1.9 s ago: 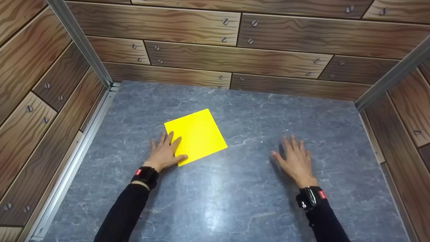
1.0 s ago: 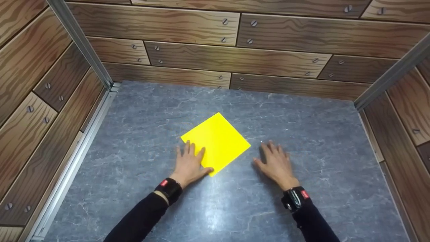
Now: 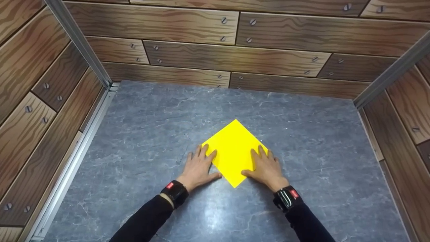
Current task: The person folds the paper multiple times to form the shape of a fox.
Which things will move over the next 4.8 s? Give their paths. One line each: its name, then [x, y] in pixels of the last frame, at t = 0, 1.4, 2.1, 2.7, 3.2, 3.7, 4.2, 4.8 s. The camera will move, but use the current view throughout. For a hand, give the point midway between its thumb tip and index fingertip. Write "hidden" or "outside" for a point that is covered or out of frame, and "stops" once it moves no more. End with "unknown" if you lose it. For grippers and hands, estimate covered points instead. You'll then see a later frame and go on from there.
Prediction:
yellow square paper: [236, 152] hidden [246, 155] [246, 154] [246, 154] [245, 154] [246, 155] [244, 159]

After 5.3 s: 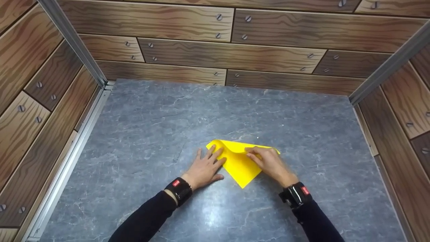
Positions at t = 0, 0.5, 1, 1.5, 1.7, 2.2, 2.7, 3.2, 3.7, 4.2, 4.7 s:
right hand: [251, 155] [250, 160] [249, 163] [249, 165] [248, 166] [251, 173] [252, 175] [252, 177] [252, 178] [251, 177] [248, 176]

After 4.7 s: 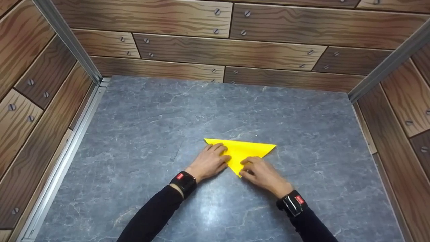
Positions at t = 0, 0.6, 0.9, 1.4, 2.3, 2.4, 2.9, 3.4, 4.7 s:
left hand: [235, 163] [236, 163] [239, 161] [238, 162] [226, 156] [226, 156] [224, 155] [232, 158] [234, 158]
right hand: [246, 175] [241, 169] [240, 170] [241, 170] [241, 170] [241, 170] [241, 170] [241, 170] [241, 163]

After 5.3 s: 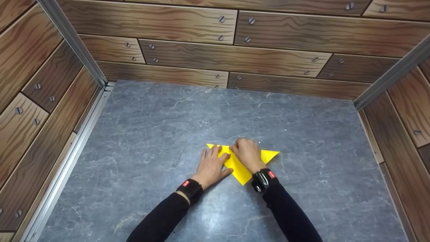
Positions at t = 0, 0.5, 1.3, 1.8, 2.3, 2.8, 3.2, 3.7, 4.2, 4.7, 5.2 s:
right hand: [239, 150] [235, 150] [243, 149] [253, 150] [262, 151] [275, 153] [282, 154] [288, 154] [263, 152] [248, 162] [247, 162]

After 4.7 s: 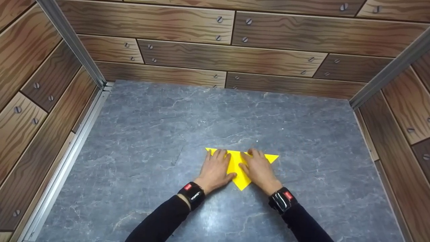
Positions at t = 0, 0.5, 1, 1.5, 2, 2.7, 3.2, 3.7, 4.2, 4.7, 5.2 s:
left hand: [239, 165] [243, 164] [238, 163] [225, 161] [221, 159] [237, 163] [237, 163] [237, 163] [237, 163] stops
right hand: [246, 160] [245, 161] [247, 160] [248, 159] [247, 160] [244, 160] [243, 158] [254, 159] [268, 161] [280, 162] [284, 163]

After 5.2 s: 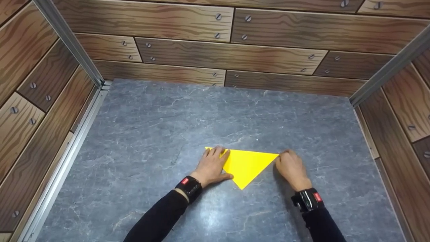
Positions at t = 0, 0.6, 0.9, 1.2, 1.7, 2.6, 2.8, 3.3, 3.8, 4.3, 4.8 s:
left hand: [237, 165] [237, 165] [237, 165] [237, 165] [236, 157] [245, 156] [246, 156] [245, 158] [245, 159] [244, 158] [241, 155]
right hand: [284, 162] [256, 156] [256, 157] [256, 158] [259, 155] [258, 156] [252, 155] [251, 158] [254, 159] [257, 159] [263, 158]

